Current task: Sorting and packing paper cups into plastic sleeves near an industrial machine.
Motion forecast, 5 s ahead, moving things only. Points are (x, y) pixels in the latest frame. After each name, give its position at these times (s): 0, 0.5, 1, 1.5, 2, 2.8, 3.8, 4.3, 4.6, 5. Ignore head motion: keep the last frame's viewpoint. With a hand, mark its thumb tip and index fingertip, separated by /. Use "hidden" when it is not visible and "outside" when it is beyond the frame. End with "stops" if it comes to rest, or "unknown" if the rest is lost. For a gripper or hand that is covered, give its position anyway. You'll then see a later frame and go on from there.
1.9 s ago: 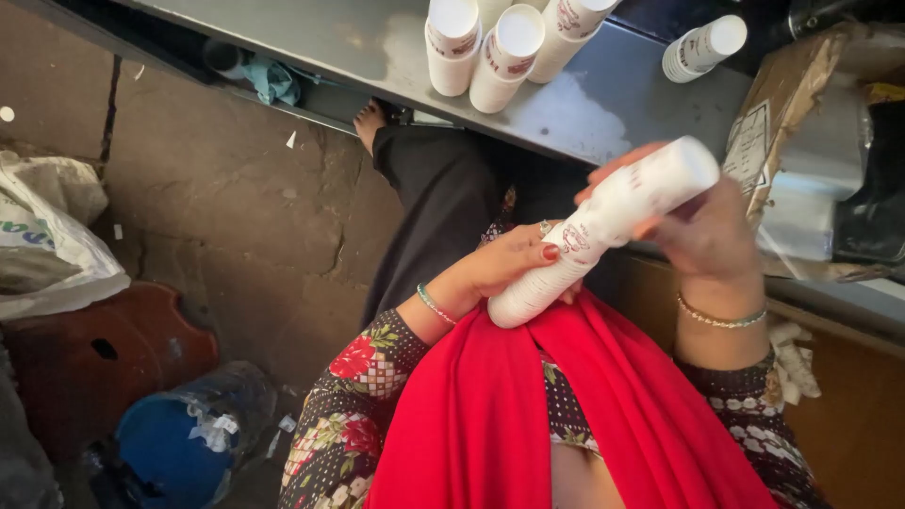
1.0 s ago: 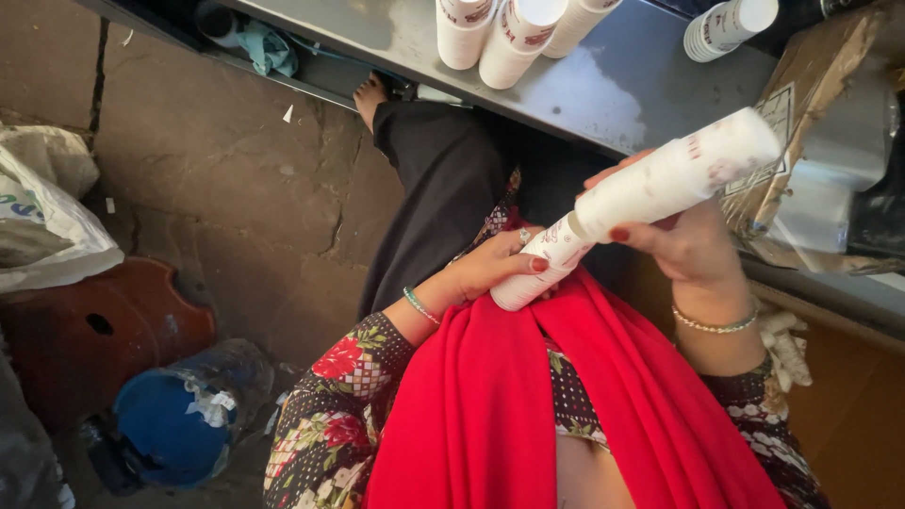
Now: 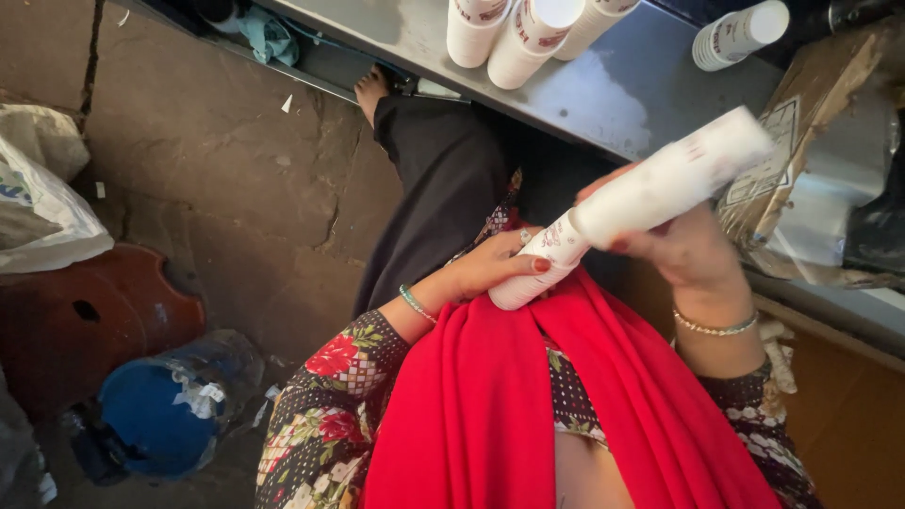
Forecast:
stack of white paper cups: (622, 212) (642, 118) (606, 43) (589, 48) outside stops
stack of white paper cups: (738, 35) (738, 35) (738, 35) (738, 35) (738, 35) (589, 119) (544, 67) stops
short stack of white paper cups: hidden hidden hidden hidden outside hidden hidden hidden hidden (533, 120)
left hand: (546, 267)/(564, 249) (573, 155)/(555, 94) (532, 96)/(522, 106) (546, 88)/(536, 118) (534, 116)/(518, 134) (525, 111)/(521, 114) (458, 138)/(456, 137) (473, 152)/(473, 146) (479, 161)/(478, 159) (511, 154)/(525, 158)
right hand: (608, 241)/(604, 185) (581, 161)/(618, 97) (562, 89)/(598, 21) (556, 93)/(579, 15) (744, 30)/outside (545, 146)/(563, 108) outside unknown

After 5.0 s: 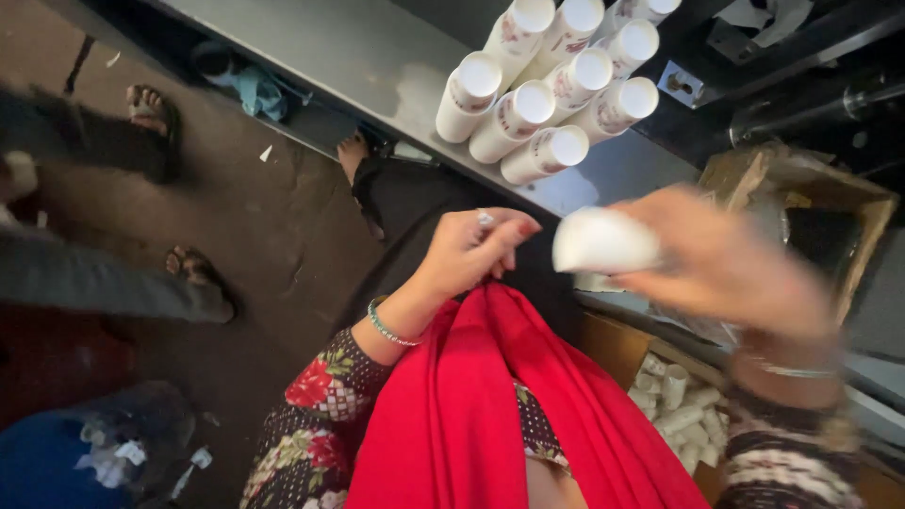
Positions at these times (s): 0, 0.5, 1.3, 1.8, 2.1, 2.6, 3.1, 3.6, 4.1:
stack of white paper cups: (544, 154) (544, 154) (542, 150) (555, 133) stops
short stack of white paper cups: (608, 242) (434, 198) (437, 132) (647, 143) (648, 151) stops
clear plastic sleeve: hidden hidden hidden hidden hidden (777, 212) (594, 232) (528, 258) (521, 192)
left hand: (522, 230)/(532, 234) (521, 196)/(528, 215) (530, 171)/(526, 191) (524, 199)/(513, 216) (499, 199)/(491, 218) (507, 208)/(498, 227) (545, 200)/(557, 196) (527, 207)/(522, 207) (511, 183)/(516, 179)
right hand: (624, 287)/(617, 223) (562, 228)/(590, 168) (539, 165)/(576, 119) (636, 155)/(682, 140) (745, 170)/(757, 158) (801, 199)/(799, 204) (632, 251)/(623, 247) (625, 122)/(654, 98) (624, 174)/(653, 153)

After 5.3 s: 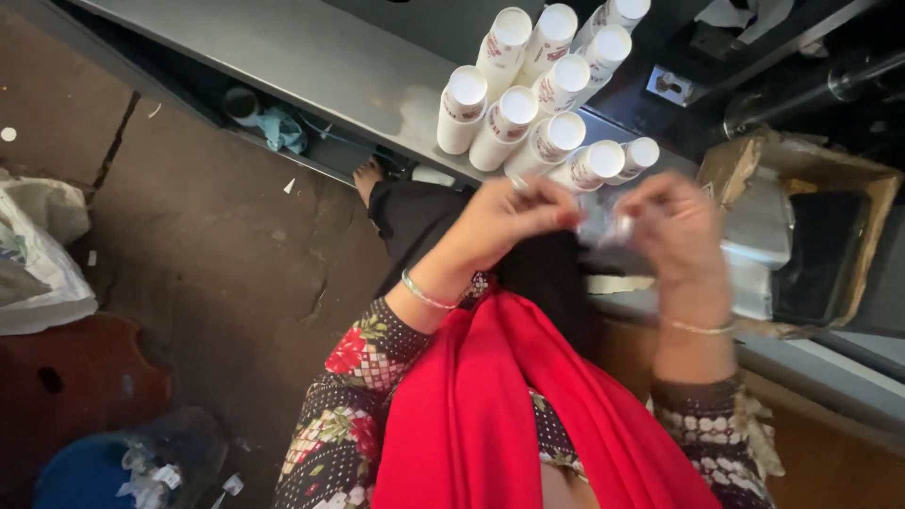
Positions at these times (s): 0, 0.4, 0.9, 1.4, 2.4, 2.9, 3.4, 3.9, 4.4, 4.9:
stack of white paper cups: (591, 164) (578, 204) (564, 308) (623, 297) hidden hidden hidden hidden hidden hidden
stack of white paper cups: (604, 54) (604, 54) (604, 54) (604, 54) (604, 54) (616, 60) (592, 164) (581, 166) (585, 183) (548, 150)
clear plastic sleeve: (602, 226) (609, 167) (564, 297) (623, 297) hidden hidden hidden hidden hidden hidden
left hand: (569, 224)/(574, 222) (527, 216)/(529, 214) (581, 231)/(582, 221) (594, 286)/(595, 266) (521, 122)/(514, 114) (521, 200)/(520, 192) (528, 213)/(525, 207) (519, 184)/(513, 187) (526, 182)/(529, 180) (486, 191)/(481, 195)
right hand: (631, 204)/(636, 202) (579, 201)/(585, 186) (608, 264)/(602, 245) (646, 331)/(667, 315) (580, 137)/(583, 128) (621, 80)/(640, 63) (598, 178)/(632, 161) (613, 187)/(630, 154) (545, 220)/(566, 180) (513, 186)/(545, 158)

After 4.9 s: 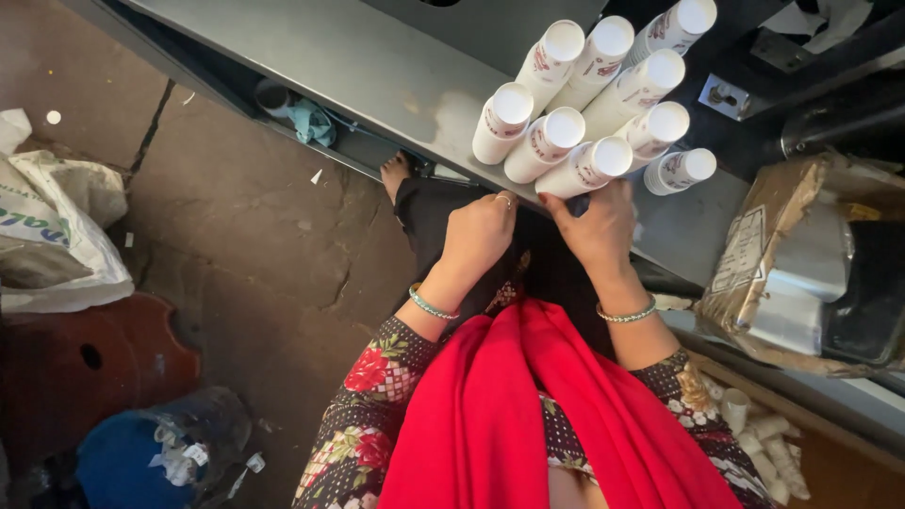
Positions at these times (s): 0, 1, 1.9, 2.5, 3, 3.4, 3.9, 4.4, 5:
stack of white paper cups: (651, 134) (651, 134) (651, 134) (653, 140) (627, 188) (627, 188) (627, 188) (610, 207) (603, 325)
clear plastic sleeve: hidden (830, 223) (714, 265) (597, 319) (617, 325) (651, 349) (598, 292) (657, 207) (602, 312)
left hand: (514, 202)/(509, 205) (528, 222)/(525, 219) (628, 247)/(623, 229) (580, 266)/(565, 271) (577, 287)/(600, 279) (583, 265)/(596, 258) (596, 292)/(583, 289) (570, 209)/(573, 210) (610, 232)/(620, 230)
right hand: (543, 197)/(578, 170) (852, 220)/(853, 224) (763, 299)/(766, 288) (647, 154)/(686, 134) (665, 252)/(680, 230) (645, 278)/(635, 284) (597, 249)/(602, 252) (624, 191)/(623, 185) (636, 259)/(637, 254)

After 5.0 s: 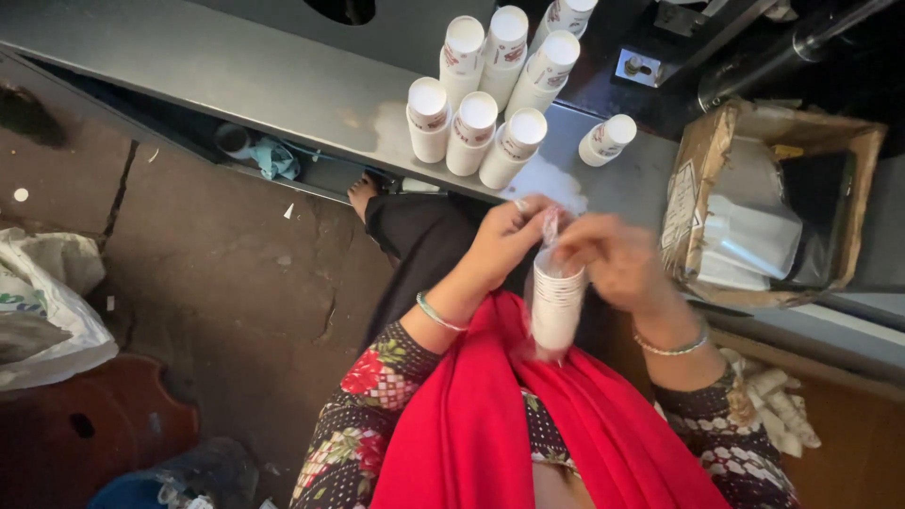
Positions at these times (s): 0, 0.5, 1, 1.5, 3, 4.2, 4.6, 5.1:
stack of white paper cups: (557, 301) (605, 282) hidden hidden hidden hidden hidden hidden
stack of white paper cups: (544, 71) (544, 71) (544, 71) (544, 71) (555, 84) (553, 166) (553, 166) (565, 175)
clear plastic sleeve: (556, 290) (604, 282) hidden hidden hidden hidden hidden hidden
clear plastic sleeve: hidden hidden hidden (813, 153) (546, 284) (554, 288) (549, 252) (578, 192)
left hand: (552, 214)/(561, 211) (584, 276)/(585, 250) (550, 224)/(550, 225) (540, 224)/(544, 228) (539, 247)/(530, 252) (535, 238)/(544, 243) (565, 277)/(547, 275) (533, 181)/(541, 183)
right hand: (574, 233)/(574, 229) (627, 304)/(646, 290) (742, 186)/(740, 177) (823, 150)/(820, 150) (579, 92)/(588, 71) (590, 245)/(580, 250) (548, 235)/(552, 239) (585, 141)/(586, 143)

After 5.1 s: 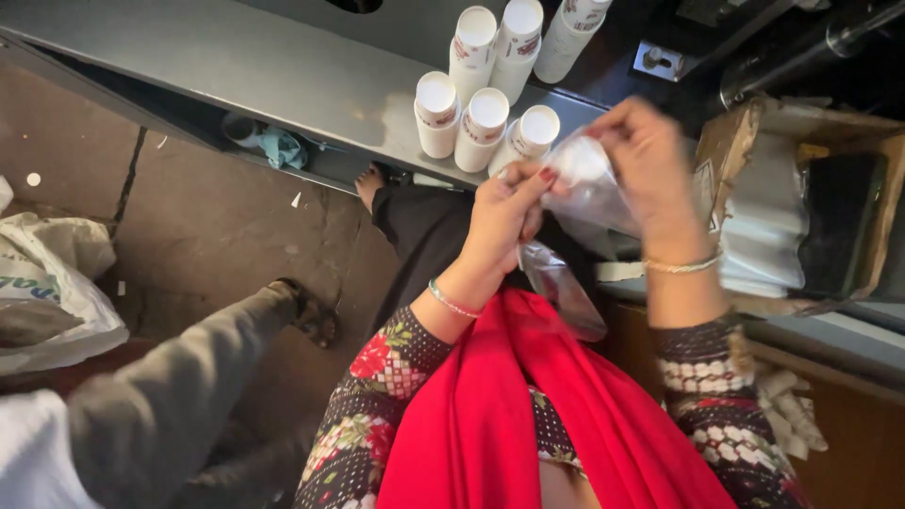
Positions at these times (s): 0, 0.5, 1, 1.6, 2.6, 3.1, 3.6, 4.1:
stack of white paper cups: (525, 140) (525, 140) (525, 140) (525, 140) (531, 164) (513, 145) stops
stack of white paper cups: (574, 170) (546, 283) (554, 319) hidden hidden hidden hidden hidden
clear plastic sleeve: (587, 187) (546, 279) (554, 319) hidden hidden hidden hidden hidden
clear plastic sleeve: (563, 290) hidden hidden hidden hidden hidden (528, 260) (557, 276)
left hand: (540, 175)/(548, 178) (540, 193)/(542, 185) (593, 299)/(580, 277) (509, 215)/(514, 214) (489, 190)/(485, 191) (509, 212)/(516, 203) (489, 198)/(498, 207) (529, 235)/(546, 209)
right hand: (595, 134)/(596, 136) (571, 206)/(571, 201) (586, 319)/(595, 291) (702, 149)/(694, 150) (511, 195)/(532, 161) (523, 252)/(525, 210) (556, 257)/(549, 269) (550, 233)/(545, 235)

